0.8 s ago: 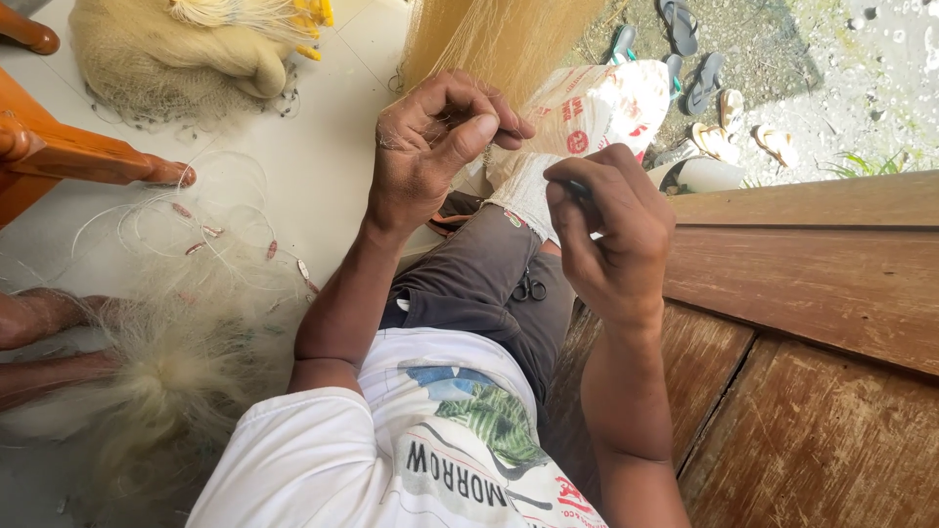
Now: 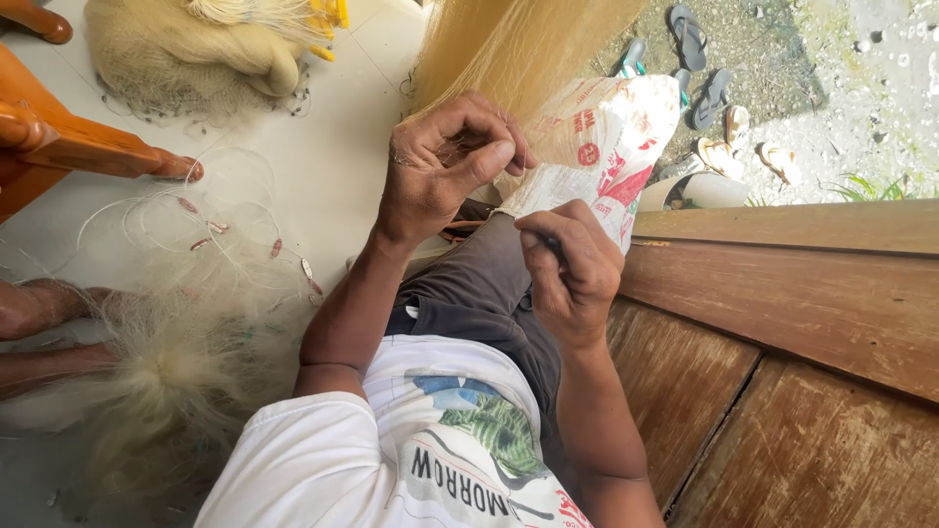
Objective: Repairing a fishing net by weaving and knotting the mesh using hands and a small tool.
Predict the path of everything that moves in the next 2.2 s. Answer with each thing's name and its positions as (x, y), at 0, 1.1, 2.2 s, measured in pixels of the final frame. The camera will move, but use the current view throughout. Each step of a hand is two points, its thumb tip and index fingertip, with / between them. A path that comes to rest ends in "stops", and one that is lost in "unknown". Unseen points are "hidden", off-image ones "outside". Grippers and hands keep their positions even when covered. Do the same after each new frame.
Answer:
golden nylon fishing net: (506, 56) (515, 67) (539, 47)
small dark net tool: (552, 243) (582, 241) (601, 229)
left hand: (508, 154)/(505, 154) (508, 152)/(509, 153) (502, 112)/(522, 88)
right hand: (525, 236)/(517, 225) (557, 235)/(550, 228) (573, 226)/(564, 216)

